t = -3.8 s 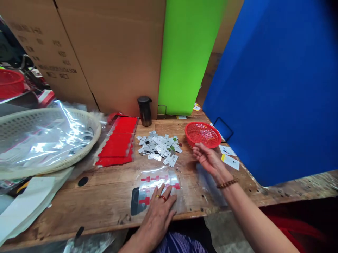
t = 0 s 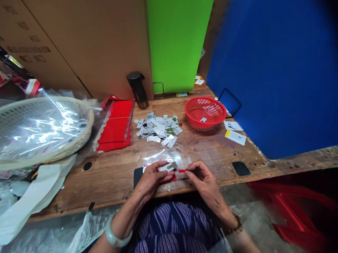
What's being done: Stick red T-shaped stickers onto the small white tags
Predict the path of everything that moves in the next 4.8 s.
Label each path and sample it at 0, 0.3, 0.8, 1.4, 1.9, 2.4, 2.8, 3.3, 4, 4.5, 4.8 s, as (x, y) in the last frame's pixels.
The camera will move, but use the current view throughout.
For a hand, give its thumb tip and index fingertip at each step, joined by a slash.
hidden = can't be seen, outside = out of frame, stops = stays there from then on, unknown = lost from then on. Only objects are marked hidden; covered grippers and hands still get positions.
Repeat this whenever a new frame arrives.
small white tag: (168, 167) (166, 178) (167, 178) (168, 178) (166, 178) (164, 176) (164, 178) stops
red T-shaped sticker: (182, 171) (172, 177) (173, 178) (173, 178) (173, 180) (173, 178) (174, 180) (174, 179) (173, 179) (171, 181) (170, 181)
left hand: (169, 172)/(168, 164) (169, 183)/(169, 173) (170, 183)/(170, 173) (170, 184)/(170, 174) (173, 181)/(170, 174) (173, 179)/(169, 173) (173, 180)/(168, 174) (172, 180)/(168, 175) stops
right hand: (187, 171)/(189, 172) (179, 175)/(180, 177) (179, 177)/(180, 179) (179, 177)/(180, 179) (179, 178)/(179, 180) (179, 179)/(178, 182) (180, 176)/(179, 179) (179, 176)/(178, 178) (181, 173)/(180, 166) (172, 178)/(174, 178) (172, 175)/(172, 179)

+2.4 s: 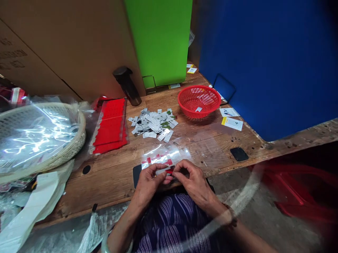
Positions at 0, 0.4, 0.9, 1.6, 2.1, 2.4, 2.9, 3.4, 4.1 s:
clear sheet of red stickers: (162, 160) (162, 160) (162, 160) (162, 160) (162, 160) (162, 160) (159, 166) (162, 162) (161, 169)
small white tag: (164, 171) (163, 173) (163, 173) (162, 173) (163, 175) (163, 174) (204, 102) (200, 104) (200, 104)
left hand: (171, 172)/(167, 167) (171, 174)/(166, 168) (170, 174)/(166, 169) (168, 174)/(165, 169) (169, 175)/(165, 170) (169, 174)/(165, 170) (165, 169)/(167, 160) (172, 171)/(173, 161) (170, 172)/(171, 159)
right hand: (177, 172)/(176, 175) (178, 169)/(176, 172) (177, 169)/(176, 171) (178, 166)/(177, 159) (169, 172)/(172, 172) (169, 169)/(170, 173) (198, 113)/(197, 114) (157, 118)/(157, 114) (116, 143)/(115, 137)

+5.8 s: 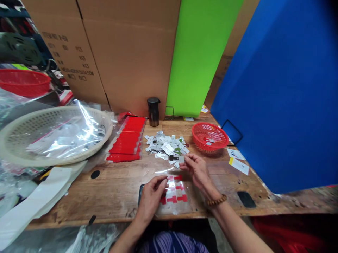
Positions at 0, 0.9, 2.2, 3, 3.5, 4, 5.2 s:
clear sheet of red stickers: hidden (175, 187) (170, 190) (169, 191) (169, 188) (170, 184) (170, 184)
small white tag: (181, 160) (185, 206) (174, 186) (172, 185) (173, 188) (175, 200) (177, 200)
right hand: (184, 156)/(184, 158) (190, 198)/(184, 195) (188, 197)/(186, 199) (188, 203)/(187, 206) (191, 203)/(193, 204) (186, 199)/(188, 203) (187, 200)/(188, 202)

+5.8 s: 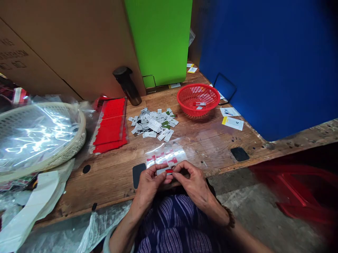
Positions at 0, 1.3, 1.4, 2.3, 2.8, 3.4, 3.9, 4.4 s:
small white tag: hidden hidden hidden hidden hidden hidden (163, 136) (163, 164)
left hand: (171, 172)/(167, 166) (169, 174)/(165, 167) (169, 174)/(165, 167) (167, 170)/(165, 168) (165, 166)/(165, 163) (162, 164)/(164, 163) (162, 163)/(162, 162) (162, 162)/(160, 162)
right hand: (176, 172)/(176, 174) (176, 170)/(174, 171) (176, 169)/(174, 169) (171, 165)/(169, 170) (169, 159)/(173, 162) (167, 131)/(166, 127) (169, 134)/(169, 135) (171, 157)/(171, 156)

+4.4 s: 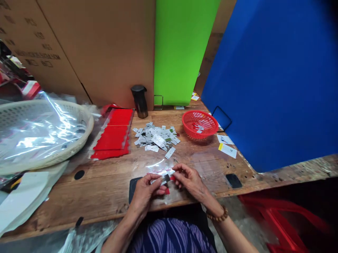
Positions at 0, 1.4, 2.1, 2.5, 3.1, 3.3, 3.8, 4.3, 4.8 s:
small white tag: (164, 180) (162, 173) (159, 173) (164, 188) (165, 193) (166, 193) (166, 193) (166, 193) (163, 191)
red T-shaped sticker: (173, 179) hidden (174, 185) (171, 189) (170, 194) (170, 193) (170, 193) (170, 194) (168, 192)
left hand: (164, 178)/(161, 178) (162, 178)/(160, 170) (162, 176)/(159, 171) (167, 195)/(165, 183) (172, 200)/(168, 188) (172, 199)/(168, 188) (172, 199)/(168, 188) (173, 199)/(168, 188) (171, 193)/(166, 187)
right hand: (174, 174)/(173, 173) (179, 177)/(176, 178) (179, 185)/(181, 187) (177, 188)/(179, 189) (177, 193)/(177, 196) (177, 193)/(177, 194) (177, 192)/(177, 195) (177, 193)/(177, 196) (174, 194)/(174, 197)

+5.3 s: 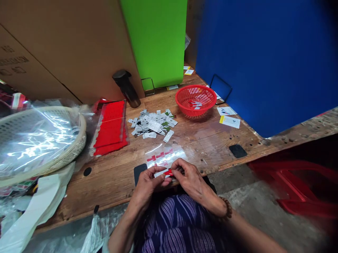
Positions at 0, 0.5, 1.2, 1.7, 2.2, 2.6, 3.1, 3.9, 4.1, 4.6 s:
small white tag: (163, 173) (162, 174) (163, 174) (161, 176) (161, 175) (172, 141) hidden hidden hidden hidden
red T-shaped sticker: (168, 172) (168, 173) (169, 173) (169, 174) (168, 172) (177, 140) hidden hidden hidden hidden
small white tag: (168, 136) (168, 136) (168, 136) (168, 136) (168, 136) (168, 136) (168, 136) (166, 140) (165, 148) (167, 167)
left hand: (169, 175)/(165, 169) (168, 175)/(164, 170) (167, 175)/(163, 170) (168, 177)/(164, 171) (168, 174)/(165, 171) (163, 161)/(161, 157) (162, 161)/(162, 159) (162, 161)/(162, 159) (157, 154)/(161, 158) (166, 167)/(163, 165)
right hand: (175, 171)/(173, 174) (175, 170)/(172, 173) (178, 166)/(175, 162) (171, 167)/(171, 175) (167, 173)/(168, 172) (180, 137)/(182, 139) (172, 133)/(169, 131) (175, 138)/(172, 138) (174, 144)/(172, 147) (174, 168)/(169, 163)

